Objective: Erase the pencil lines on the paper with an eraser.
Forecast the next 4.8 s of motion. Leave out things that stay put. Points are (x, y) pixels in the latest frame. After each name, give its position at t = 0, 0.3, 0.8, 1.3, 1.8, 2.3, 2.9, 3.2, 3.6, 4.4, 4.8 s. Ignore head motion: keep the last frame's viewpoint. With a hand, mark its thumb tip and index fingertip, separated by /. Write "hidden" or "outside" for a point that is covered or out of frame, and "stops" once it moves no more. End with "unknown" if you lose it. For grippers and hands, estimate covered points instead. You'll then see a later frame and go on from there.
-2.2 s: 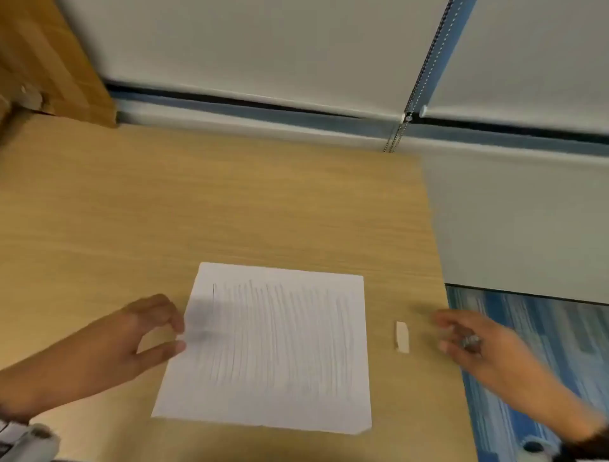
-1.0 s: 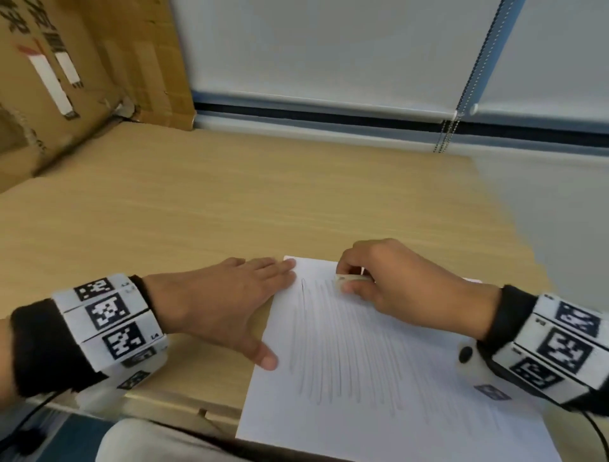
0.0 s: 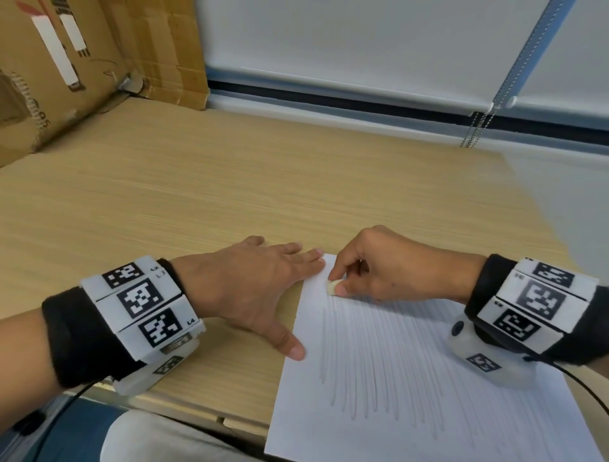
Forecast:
small white eraser: (334, 287) (334, 287) (334, 270) (340, 285) (340, 260) (333, 264) (337, 264) (333, 260) (331, 261) (335, 247) (328, 286)
left hand: (304, 357)/(326, 255) (305, 358)/(327, 255) (304, 357)/(326, 253) (300, 350)/(327, 252) (295, 342)/(324, 246) (289, 355)/(330, 246) (290, 352)/(329, 244) (292, 344)/(328, 240) (294, 344)/(332, 241) (293, 340)/(324, 236) (292, 340)/(323, 239)
right hand: (329, 287)/(324, 280) (329, 286)/(324, 280) (330, 271)/(325, 262) (328, 291)/(332, 289) (331, 259)/(340, 256) (325, 268)/(341, 266) (327, 268)/(340, 264) (328, 263)/(342, 259) (323, 264)/(333, 262) (324, 255)/(335, 254) (317, 289)/(332, 287)

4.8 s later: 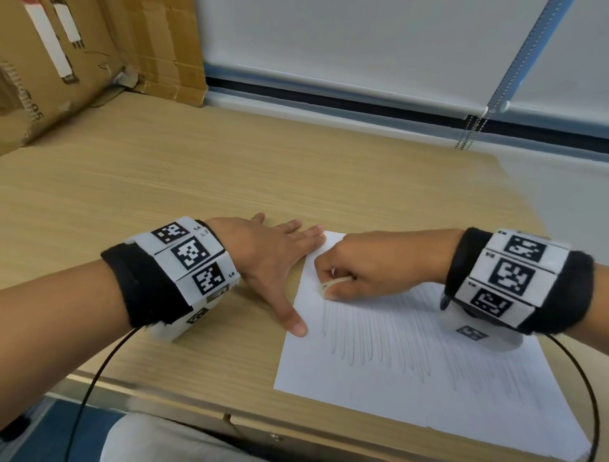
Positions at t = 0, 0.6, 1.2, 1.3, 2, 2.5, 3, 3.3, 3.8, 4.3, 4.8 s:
small white eraser: (335, 283) (331, 311) (334, 318) (334, 295) (341, 255) (340, 254) (339, 255) (345, 262) (348, 254) (341, 270) (337, 318)
right hand: (323, 286)/(338, 285) (318, 318)/(333, 312) (317, 328)/(337, 321) (318, 308)/(337, 302) (328, 263)/(343, 262) (327, 260)/(341, 262) (329, 261)/(340, 261) (334, 265)/(347, 266) (337, 258)/(353, 261) (327, 278)/(344, 277) (325, 322)/(341, 315)

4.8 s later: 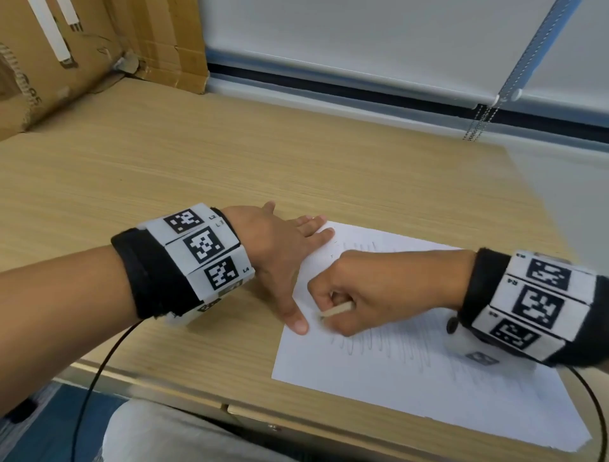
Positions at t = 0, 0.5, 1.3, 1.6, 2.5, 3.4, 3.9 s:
small white eraser: (337, 310) (344, 297) (341, 254) (342, 257) (349, 241) (341, 229) (345, 264)
right hand: (324, 314)/(341, 307) (328, 311)/(349, 306) (325, 267)/(342, 264) (330, 263)/(343, 260) (339, 245)/(365, 249) (329, 232)/(351, 241) (333, 265)/(364, 268)

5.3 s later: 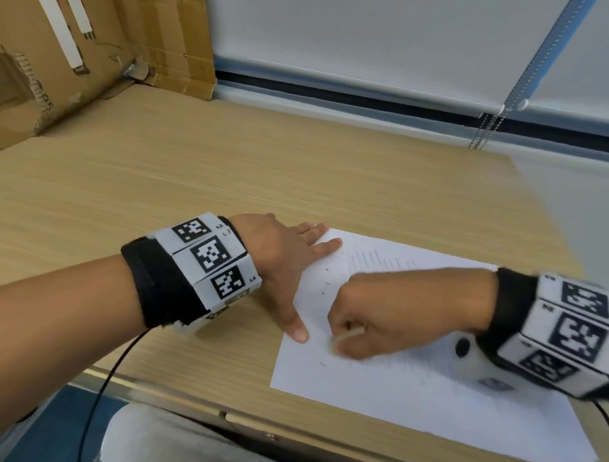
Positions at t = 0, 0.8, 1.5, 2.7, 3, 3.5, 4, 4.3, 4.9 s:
small white eraser: (347, 334) (352, 243) (353, 289) (355, 313) (357, 325) (353, 313) (363, 271) (357, 268) (355, 275)
left hand: (299, 341)/(337, 236) (302, 342)/(338, 234) (299, 342)/(338, 235) (297, 342)/(336, 235) (296, 341)/(336, 236) (297, 341)/(337, 236) (300, 339)/(334, 234) (320, 341)/(346, 237) (320, 342)/(348, 237)
right hand: (335, 337)/(369, 329) (343, 247)/(372, 254) (339, 294)/(374, 292) (338, 317)/(376, 316) (339, 331)/(377, 331) (337, 320)/(379, 317) (349, 273)/(385, 278) (351, 269)/(384, 278) (349, 266)/(382, 271)

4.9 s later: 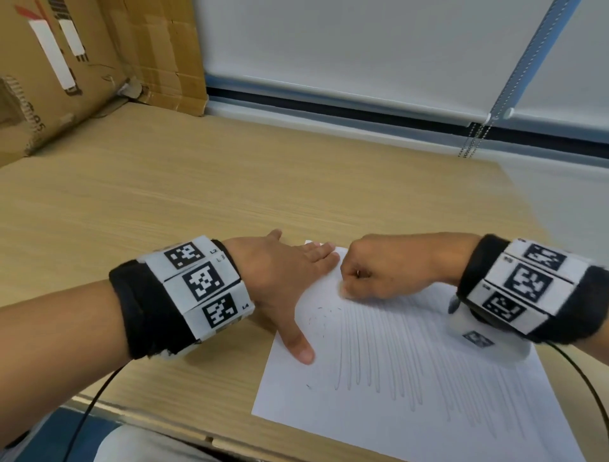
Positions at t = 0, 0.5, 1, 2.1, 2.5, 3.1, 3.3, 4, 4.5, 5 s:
small white eraser: (344, 288) (349, 263) (345, 311) (350, 347) (352, 372) (347, 336) (342, 266) (343, 321) (346, 265) (348, 352)
right hand: (338, 279)/(371, 283) (342, 262)/(374, 269) (335, 308)/(370, 308) (330, 352)/(373, 346) (331, 375)/(373, 368) (331, 343)/(369, 339) (338, 266)/(371, 275) (331, 330)/(369, 324) (343, 264)/(374, 271) (347, 348)/(380, 342)

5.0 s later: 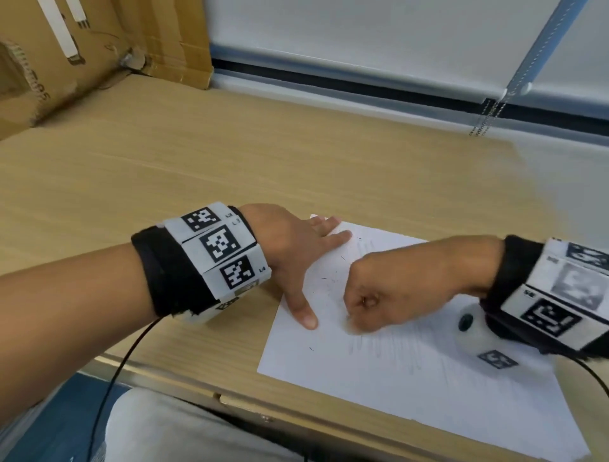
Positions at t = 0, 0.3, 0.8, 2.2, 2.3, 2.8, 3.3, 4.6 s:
small white eraser: (351, 321) (352, 330) (353, 333) (345, 253) (340, 299) (348, 245) (349, 296) (350, 325)
right hand: (351, 318)/(382, 312) (345, 325)/(383, 319) (343, 331)/(384, 322) (335, 256)/(364, 264) (330, 299)/(364, 296) (344, 242)/(376, 246) (344, 290)/(380, 284) (344, 324)/(388, 319)

